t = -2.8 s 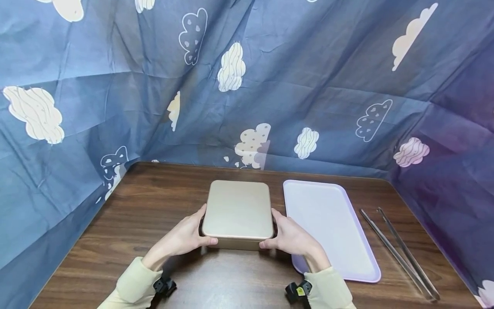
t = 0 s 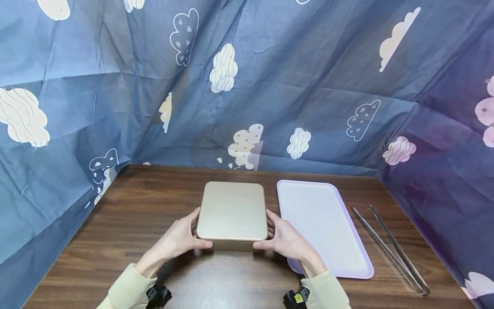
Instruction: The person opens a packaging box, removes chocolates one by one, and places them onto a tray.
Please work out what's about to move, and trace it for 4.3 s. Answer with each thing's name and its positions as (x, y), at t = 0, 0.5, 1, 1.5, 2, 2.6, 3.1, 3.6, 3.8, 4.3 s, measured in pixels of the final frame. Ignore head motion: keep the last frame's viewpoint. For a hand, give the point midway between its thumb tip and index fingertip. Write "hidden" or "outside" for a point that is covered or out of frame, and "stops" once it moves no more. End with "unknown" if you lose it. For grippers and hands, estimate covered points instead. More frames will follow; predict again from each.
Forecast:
left hand: (215, 225) (214, 225) (209, 224) (205, 224) (206, 224) (206, 224) (206, 220) (208, 220) stops

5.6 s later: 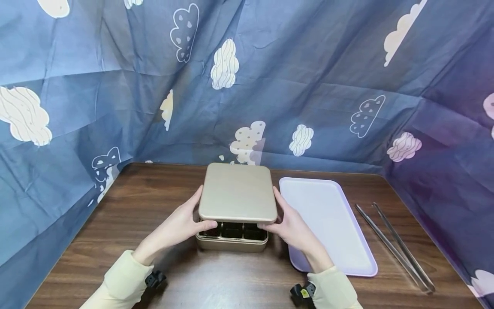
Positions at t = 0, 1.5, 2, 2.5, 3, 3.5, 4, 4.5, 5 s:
square gold tin lid: (239, 192) (191, 157) (182, 169) (156, 189) (136, 203) (142, 217) stops
left hand: (217, 202) (157, 149) (151, 156) (131, 177) (113, 196) (121, 214) (122, 214) (141, 198) (190, 196)
right hand: (274, 204) (238, 170) (225, 174) (200, 184) (180, 198) (181, 220) (178, 217) (180, 219) (246, 222)

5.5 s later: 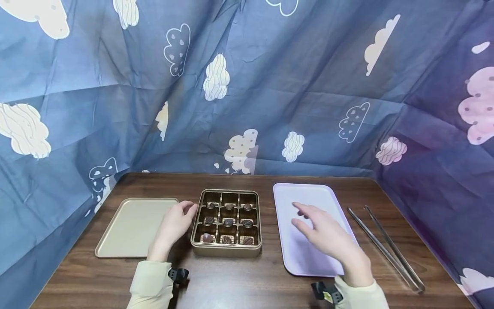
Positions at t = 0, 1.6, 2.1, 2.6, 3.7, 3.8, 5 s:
metal tongs: (387, 249) (379, 240) hidden hidden (303, 199) (291, 200) (234, 218)
right hand: (300, 211) (394, 251) unknown

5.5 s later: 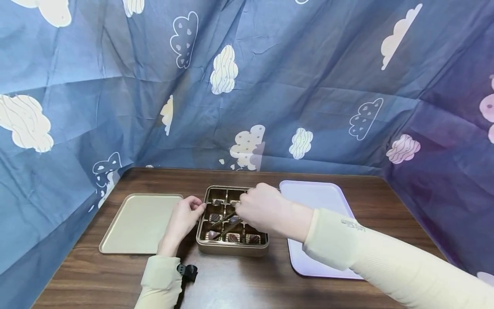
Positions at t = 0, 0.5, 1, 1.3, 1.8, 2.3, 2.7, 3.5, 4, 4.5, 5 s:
metal tongs: (232, 221) (225, 228) (224, 225) (228, 217) (247, 211) (299, 215) (329, 231) (346, 248) (345, 248) (345, 249) (348, 252)
heart-shaped brown chocolate: (211, 235) (211, 235) (212, 235) (210, 230) (215, 220) (255, 213) (283, 223) (302, 237) (302, 238) (303, 240) (301, 245)
right hand: (255, 213) (243, 219) (246, 216) (256, 208) (278, 206) (326, 216) (358, 237) (381, 255) stops

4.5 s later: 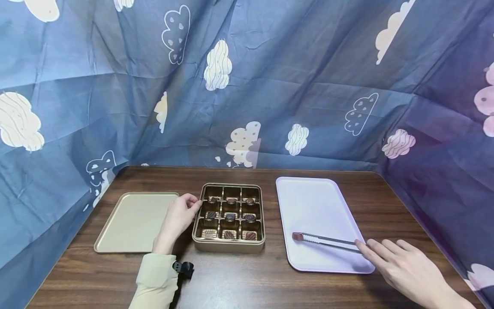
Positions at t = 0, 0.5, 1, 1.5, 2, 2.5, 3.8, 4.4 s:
metal tongs: (340, 244) (344, 247) (325, 235) (293, 213) (261, 212) (253, 219) (230, 229) (235, 226)
right hand: (375, 251) (375, 253) (355, 234) (314, 212) (290, 211) (278, 218) (255, 218) (263, 215)

